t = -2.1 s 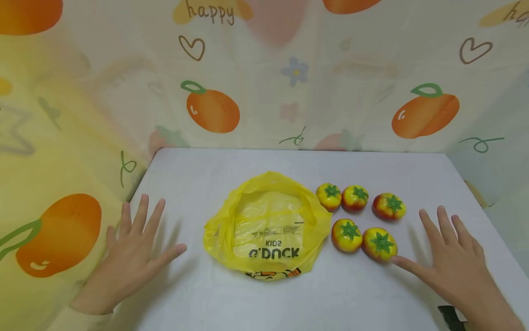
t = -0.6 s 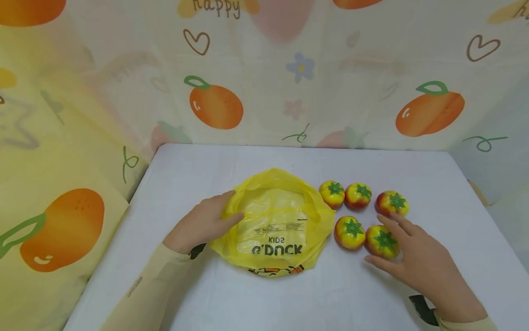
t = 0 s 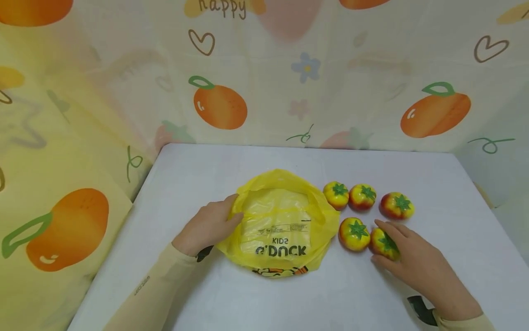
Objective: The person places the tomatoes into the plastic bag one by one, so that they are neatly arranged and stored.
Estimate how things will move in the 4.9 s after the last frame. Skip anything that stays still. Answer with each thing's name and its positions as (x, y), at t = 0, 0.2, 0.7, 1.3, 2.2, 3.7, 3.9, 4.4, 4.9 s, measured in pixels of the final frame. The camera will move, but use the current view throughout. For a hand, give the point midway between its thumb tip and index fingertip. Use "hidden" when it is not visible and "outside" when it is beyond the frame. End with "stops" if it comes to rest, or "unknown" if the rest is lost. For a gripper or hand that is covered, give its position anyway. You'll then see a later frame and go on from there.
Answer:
yellow-red tomato: (386, 243) (386, 243) (391, 231) (336, 198) (265, 201) (260, 205) stops
right hand: (367, 242) (367, 241) (371, 227) (319, 194) (251, 200) (246, 205) stops

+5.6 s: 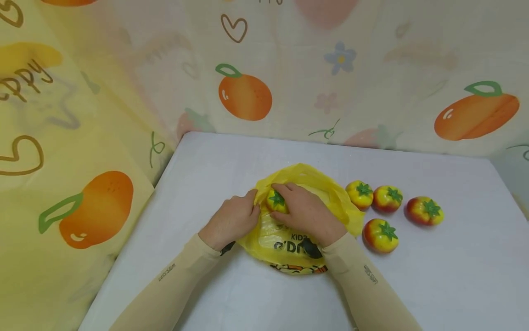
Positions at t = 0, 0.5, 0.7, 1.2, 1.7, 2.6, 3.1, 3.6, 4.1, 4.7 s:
yellow-red tomato: (380, 235) (380, 235) (380, 235) (380, 235) (381, 235) (379, 235) (385, 229) (373, 202) (337, 191) (312, 195)
right hand: (267, 200) (308, 206) (335, 212) (366, 225) (365, 231) (361, 230) (368, 225) (356, 197) (321, 186) (300, 191)

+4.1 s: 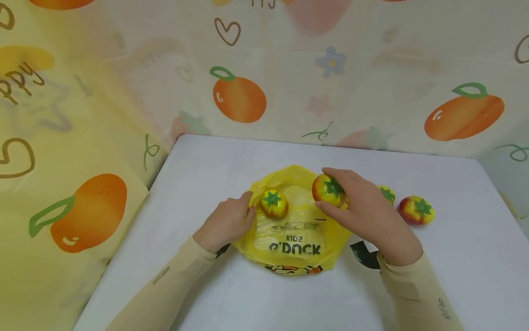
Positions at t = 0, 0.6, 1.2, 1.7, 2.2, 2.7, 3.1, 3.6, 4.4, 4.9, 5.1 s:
yellow-red tomato: (329, 191) (306, 195) (304, 198) (302, 200) (299, 203) stops
right hand: (314, 186) (293, 191) (292, 194) (290, 197) (285, 200) (287, 200) (287, 202) (288, 200) (322, 184) (341, 180) (341, 183)

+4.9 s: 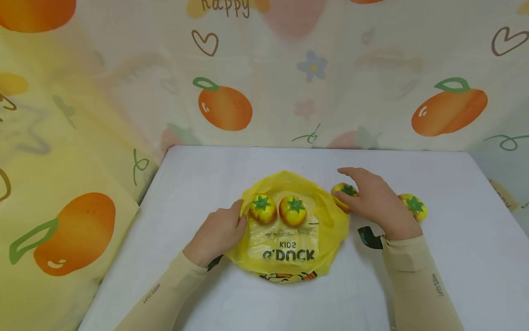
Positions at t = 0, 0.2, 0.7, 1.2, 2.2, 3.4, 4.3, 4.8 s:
yellow-red tomato: (344, 196) (344, 196) (344, 195) (343, 195) (347, 187) (300, 208) (260, 240) (254, 246)
right hand: (330, 183) (331, 186) (332, 192) (329, 193) (331, 184) (285, 207) (243, 239) (239, 248)

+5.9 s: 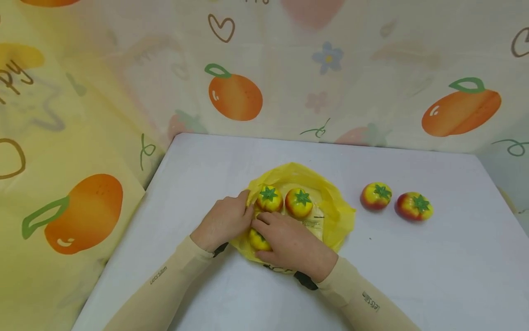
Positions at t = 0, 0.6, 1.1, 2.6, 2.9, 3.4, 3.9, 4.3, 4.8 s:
right hand: (248, 239) (249, 238) (284, 213) (361, 188) (361, 190) (358, 191) (357, 192) (355, 190) (352, 187)

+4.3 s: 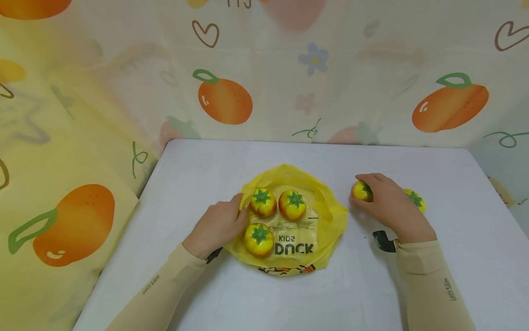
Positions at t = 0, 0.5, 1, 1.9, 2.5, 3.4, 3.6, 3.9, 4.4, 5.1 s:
yellow-red tomato: (365, 191) (361, 190) (339, 196) (292, 231) (285, 238) stops
right hand: (347, 189) (343, 187) (323, 195) (276, 230) (269, 238) (267, 243) (267, 244) (267, 244) (267, 242) (327, 202)

